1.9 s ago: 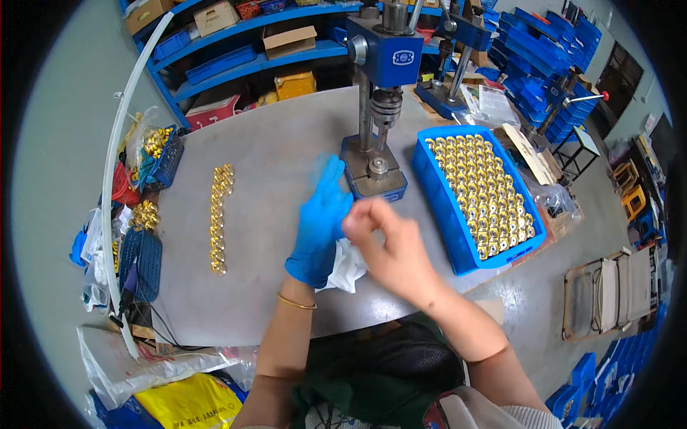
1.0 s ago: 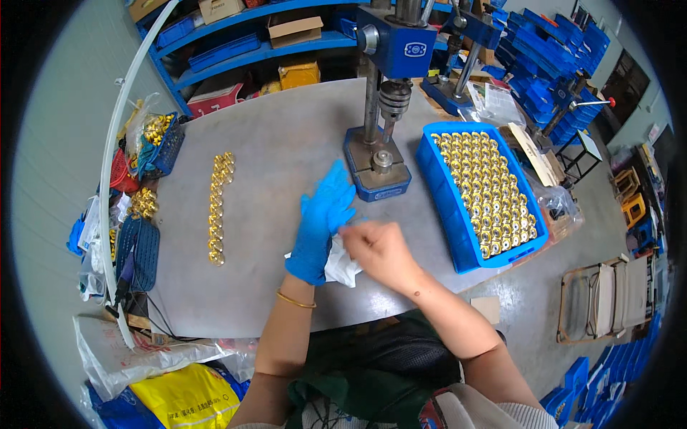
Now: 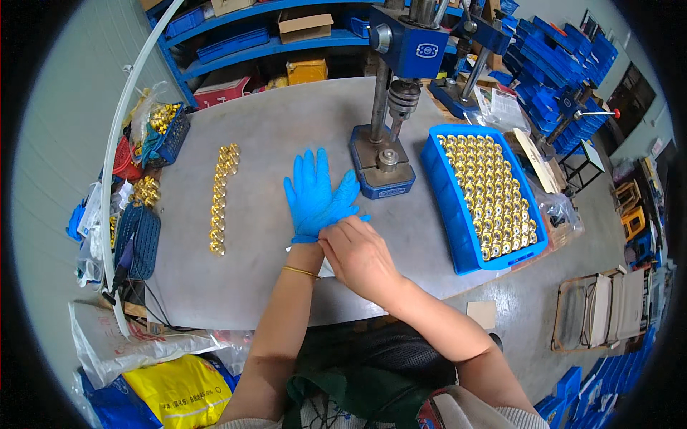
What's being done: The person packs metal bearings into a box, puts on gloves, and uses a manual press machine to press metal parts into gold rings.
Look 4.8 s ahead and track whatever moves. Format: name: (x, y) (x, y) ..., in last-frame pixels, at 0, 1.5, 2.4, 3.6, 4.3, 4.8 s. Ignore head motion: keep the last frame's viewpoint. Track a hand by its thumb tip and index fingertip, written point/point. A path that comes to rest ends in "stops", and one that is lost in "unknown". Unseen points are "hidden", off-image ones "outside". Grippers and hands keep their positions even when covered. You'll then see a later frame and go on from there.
blue rubber glove: (360, 218) (360, 218) (348, 206) (350, 196) (353, 203) (342, 195)
left hand: (363, 195)/(319, 153) (224, 188)/(217, 169) (345, 201)/(342, 188) (358, 227)/(356, 223) (366, 223)/(362, 224) (367, 231)/(362, 210)
right hand: (326, 246)/(326, 238) (306, 254)/(302, 248) (371, 219)/(356, 199) (355, 203)/(351, 191) (360, 200)/(361, 204) (357, 184)/(340, 200)

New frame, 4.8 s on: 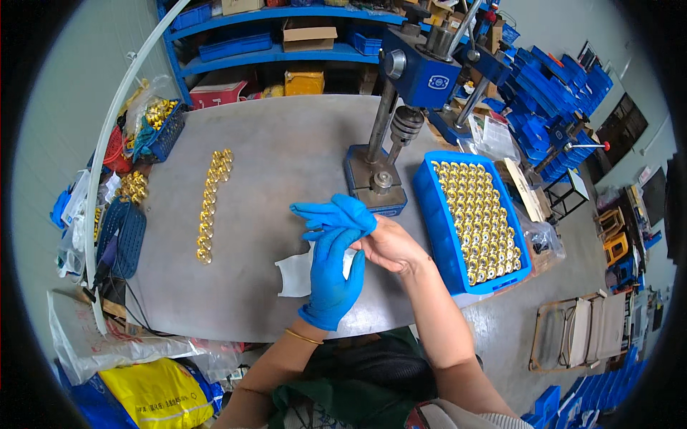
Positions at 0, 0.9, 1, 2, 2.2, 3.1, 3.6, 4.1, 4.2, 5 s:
blue rubber glove: (341, 216) (356, 217) (357, 218) (345, 197) (346, 198) (361, 223) (341, 194) (341, 218) (339, 206) (353, 187)
left hand: (360, 251)/(357, 231) (320, 221)/(310, 209) (319, 221)/(310, 208) (364, 240)/(362, 234) (374, 258)/(373, 254) (287, 213)/(287, 203) (376, 252)/(368, 248) (367, 268)/(361, 267) (360, 262)/(355, 259) (362, 212)/(347, 211)
right hand: (354, 204)/(335, 219) (373, 204)/(346, 203) (374, 204)/(347, 203) (355, 190)/(332, 183) (351, 191)/(333, 188) (367, 187)/(322, 192) (350, 178)/(317, 166) (338, 179)/(311, 181) (329, 181)/(308, 192) (322, 211)/(322, 198)

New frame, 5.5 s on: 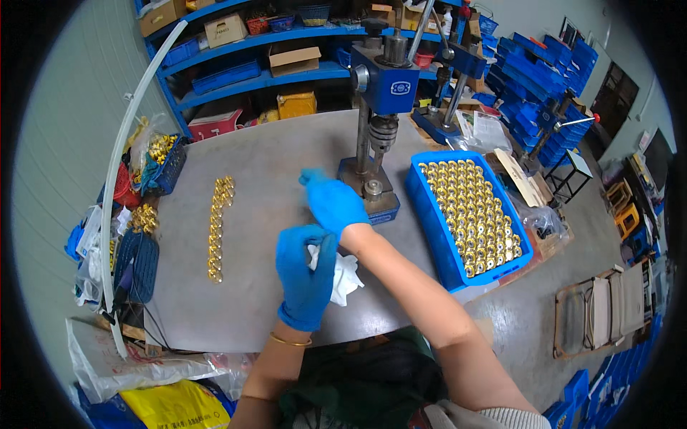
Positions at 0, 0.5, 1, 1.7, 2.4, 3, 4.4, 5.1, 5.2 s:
blue rubber glove: (335, 203) (332, 190) (347, 195) (324, 193) (315, 192) (270, 239) hidden hidden hidden
white fabric glove with a hole: (343, 277) (343, 277) (343, 277) (343, 277) (343, 277) (343, 277) (333, 272) (317, 245) (296, 248)
left hand: (328, 237)/(322, 238) (330, 233)/(325, 233) (350, 267)/(340, 260) (355, 297)/(356, 287) (337, 234)/(335, 229) (312, 300)/(288, 270) (328, 280)/(324, 269) (299, 265)/(309, 263) (288, 257)/(303, 259)
right hand: (309, 188)/(309, 175) (310, 152)/(306, 165) (335, 144)/(335, 140) (278, 197)/(279, 144) (291, 186)/(275, 158) (247, 228)/(244, 205) (342, 267)/(345, 273) (337, 274)/(335, 260) (332, 285)/(324, 272)

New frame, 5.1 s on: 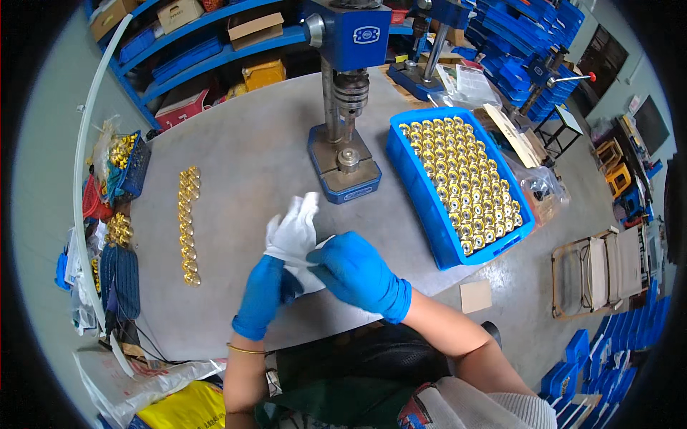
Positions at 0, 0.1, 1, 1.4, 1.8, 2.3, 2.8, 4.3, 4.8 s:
white fabric glove with a hole: (293, 231) (271, 238) (266, 209) (280, 199) (286, 200) (279, 192) (300, 198) (318, 204) (321, 208)
left hand: (274, 260)/(285, 255) (259, 254)/(277, 253) (258, 224)/(268, 202) (293, 220)/(298, 202) (351, 219)/(326, 186) (368, 228)/(339, 205) (402, 267)/(375, 224) (317, 260)/(303, 246) (337, 263)/(331, 236)
right hand: (316, 269)/(310, 256) (313, 279)/(302, 267) (294, 278)/(288, 269) (302, 234)/(298, 200) (286, 186)/(265, 174) (278, 159)/(245, 164) (280, 165)/(259, 164) (332, 128)/(272, 103) (288, 165)/(243, 139)

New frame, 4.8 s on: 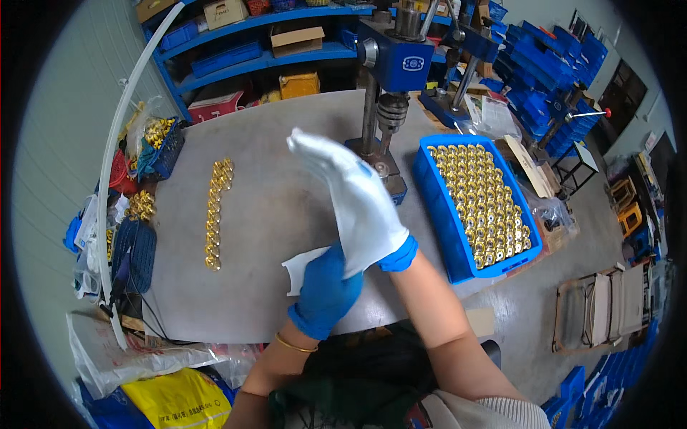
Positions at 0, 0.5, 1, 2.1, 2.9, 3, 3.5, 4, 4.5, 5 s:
white fabric glove with a hole: (356, 204) (353, 210) (357, 218) hidden hidden hidden hidden hidden hidden hidden
white fabric glove: (303, 268) (303, 268) (303, 268) (321, 264) (313, 244) (311, 230) (316, 224) (295, 222) (280, 217) (270, 219)
left hand: (358, 261)/(356, 236) (355, 282)/(369, 263) (328, 245)/(322, 251) (247, 276)/(248, 266) (302, 266)/(309, 248) (297, 259)/(303, 245) (285, 222)/(303, 212) (319, 222)/(320, 202) (300, 197)/(304, 193) (295, 189)/(290, 170)
right hand: (337, 161)/(297, 135) (315, 163)/(294, 168) (311, 193)/(306, 183) (290, 276)/(300, 267) (310, 239)/(306, 238) (296, 255)/(302, 252) (279, 262)/(278, 253) (295, 259)/(293, 254) (287, 263)/(287, 256) (294, 289)/(297, 282)

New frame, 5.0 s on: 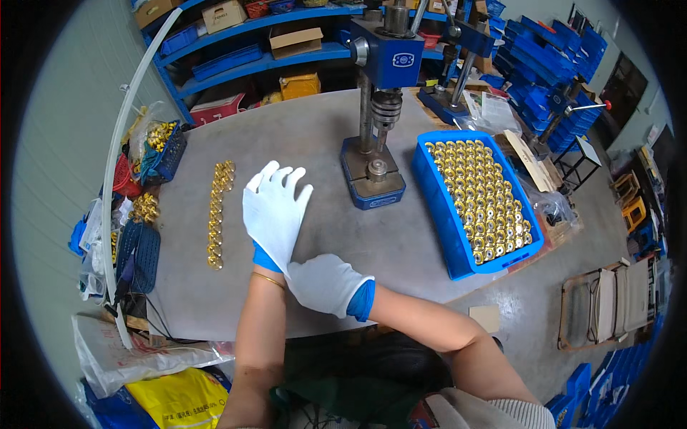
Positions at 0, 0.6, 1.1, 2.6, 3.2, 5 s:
blue manual press machine: (381, 116) (381, 116) (381, 116) (381, 116) (379, 149) (402, 166)
white fabric glove: (275, 213) (279, 217) (312, 232) hidden hidden hidden
left hand: (300, 186)/(296, 167) (277, 185)/(283, 171) (264, 184)/(335, 149) (316, 160)/(346, 156) (353, 132)/(371, 138) (386, 240)/(357, 195)
right hand: (299, 284)/(302, 277) (284, 258)/(283, 258) (342, 251)/(324, 241) (395, 205)/(392, 204) (401, 225)/(412, 216) (399, 214)/(405, 204)

